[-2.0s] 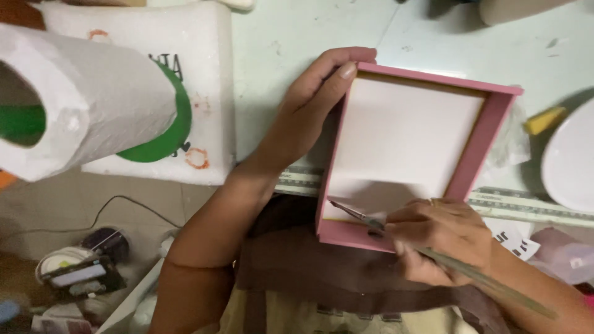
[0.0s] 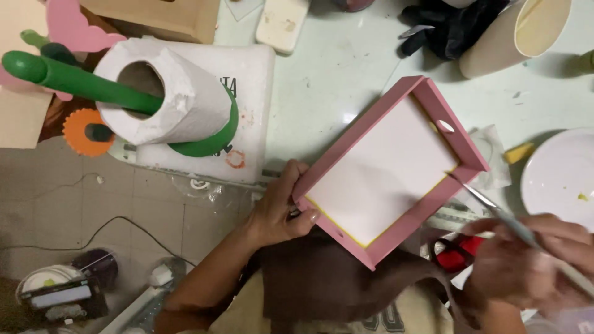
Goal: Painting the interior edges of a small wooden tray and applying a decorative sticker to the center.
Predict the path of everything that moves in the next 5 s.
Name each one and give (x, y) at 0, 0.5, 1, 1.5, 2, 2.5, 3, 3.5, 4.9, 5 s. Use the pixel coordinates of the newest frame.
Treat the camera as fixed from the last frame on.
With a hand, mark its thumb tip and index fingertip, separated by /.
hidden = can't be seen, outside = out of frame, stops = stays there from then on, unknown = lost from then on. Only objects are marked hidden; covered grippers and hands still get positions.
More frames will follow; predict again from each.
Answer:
pink wooden tray with white base: (388, 173) (379, 170) (360, 164) (360, 163) (370, 158) (386, 165) (384, 167) (385, 167) (379, 160) (379, 161)
paintbrush with gray-green handle: (524, 234) (461, 184) (441, 169) (431, 165) (511, 187) outside outside (552, 219) (426, 173) (422, 175)
left hand: (314, 215)/(308, 185) (306, 188)/(306, 178) (303, 184)/(300, 178) (302, 185)/(301, 176) (305, 182)/(303, 175) (314, 181)/(324, 167) (314, 184)/(321, 169) (308, 185)/(309, 173) stops
right hand: (557, 278)/(549, 243) (442, 167)/(453, 171) (426, 156)/(434, 159) (416, 154)/(426, 157) (514, 184)/(521, 185) outside outside (582, 233)/(545, 228) (410, 162)/(421, 163) (408, 164)/(423, 170)

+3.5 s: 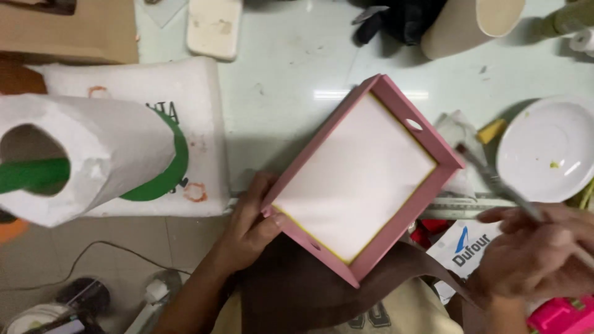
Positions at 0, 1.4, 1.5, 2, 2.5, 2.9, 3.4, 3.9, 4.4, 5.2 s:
pink wooden tray with white base: (360, 179) (352, 175) (353, 175) (351, 175) (352, 176) (350, 176) (351, 174) (347, 175) (348, 176) (360, 171)
paintbrush with gray-green handle: (534, 213) (403, 188) (400, 192) (402, 190) (404, 186) (399, 193) (376, 233) (379, 243) (379, 244) (371, 223)
left hand: (281, 213)/(281, 196) (281, 218)/(282, 195) (281, 218)/(282, 196) (280, 219)/(280, 198) (282, 218)/(282, 195) (280, 219)/(282, 196) (280, 220)/(279, 199) (266, 208)/(277, 205) (266, 212)/(278, 205) (273, 213)/(284, 201)
right hand: (565, 229)/(527, 221) (385, 179)/(397, 175) (383, 181)/(400, 185) (385, 177)/(390, 185) (387, 175)/(402, 180) (383, 180)/(395, 182) (354, 217)/(346, 231) (353, 229)/(349, 228) (355, 237)/(351, 230) (343, 222)/(339, 215)

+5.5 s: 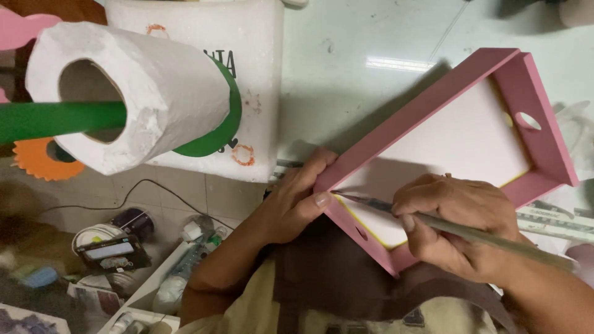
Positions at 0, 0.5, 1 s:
paintbrush with gray-green handle: (447, 228) (456, 246) (458, 247)
right hand: (410, 215)/(403, 214) (419, 226)/(411, 233) (421, 228)/(411, 227)

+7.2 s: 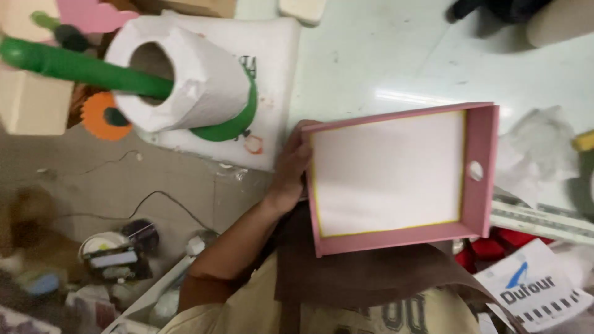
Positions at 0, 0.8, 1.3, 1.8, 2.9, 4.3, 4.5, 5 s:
pink wooden tray with white base: (399, 179) (369, 173) (354, 170) (397, 177) (391, 179) (394, 179) stops
paintbrush with gray-green handle: hidden outside outside hidden (393, 176) (398, 161) (401, 167) (399, 176)

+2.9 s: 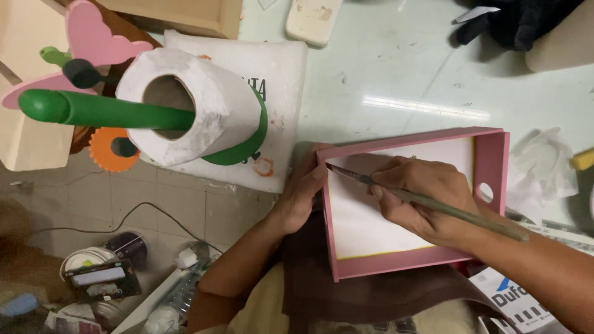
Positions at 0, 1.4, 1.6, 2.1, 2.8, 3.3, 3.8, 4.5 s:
paintbrush with gray-green handle: (423, 200) (425, 185) (428, 189) (426, 199) (419, 237) (417, 257) (418, 263) (409, 278)
right hand: (378, 192)/(383, 187) (384, 181)/(377, 168) (382, 187)/(379, 180) (383, 197)/(380, 198) (379, 225)/(378, 225) (374, 246)/(378, 246) (372, 247)/(371, 238) (365, 265)/(359, 261)

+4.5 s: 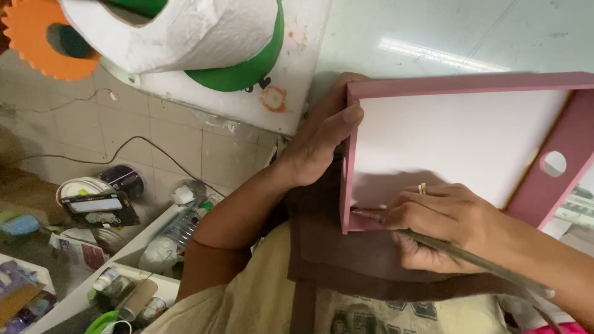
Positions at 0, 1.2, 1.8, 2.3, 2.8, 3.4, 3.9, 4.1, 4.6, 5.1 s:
pink wooden tray with white base: (464, 153) (480, 156) (454, 180) (517, 214) (542, 165) (455, 139) (481, 196) (468, 183) (460, 179) (461, 176)
paintbrush with gray-green handle: (447, 250) hidden outside outside outside outside outside outside (522, 229) (495, 219)
left hand: (358, 108)/(378, 101) (338, 150)/(338, 109) (377, 100)/(405, 54) outside (574, 83)/(561, 31) (385, 227)/(393, 186) (399, 228)/(417, 170) (376, 196)/(392, 171) (367, 192)/(388, 169) (368, 190)/(388, 169)

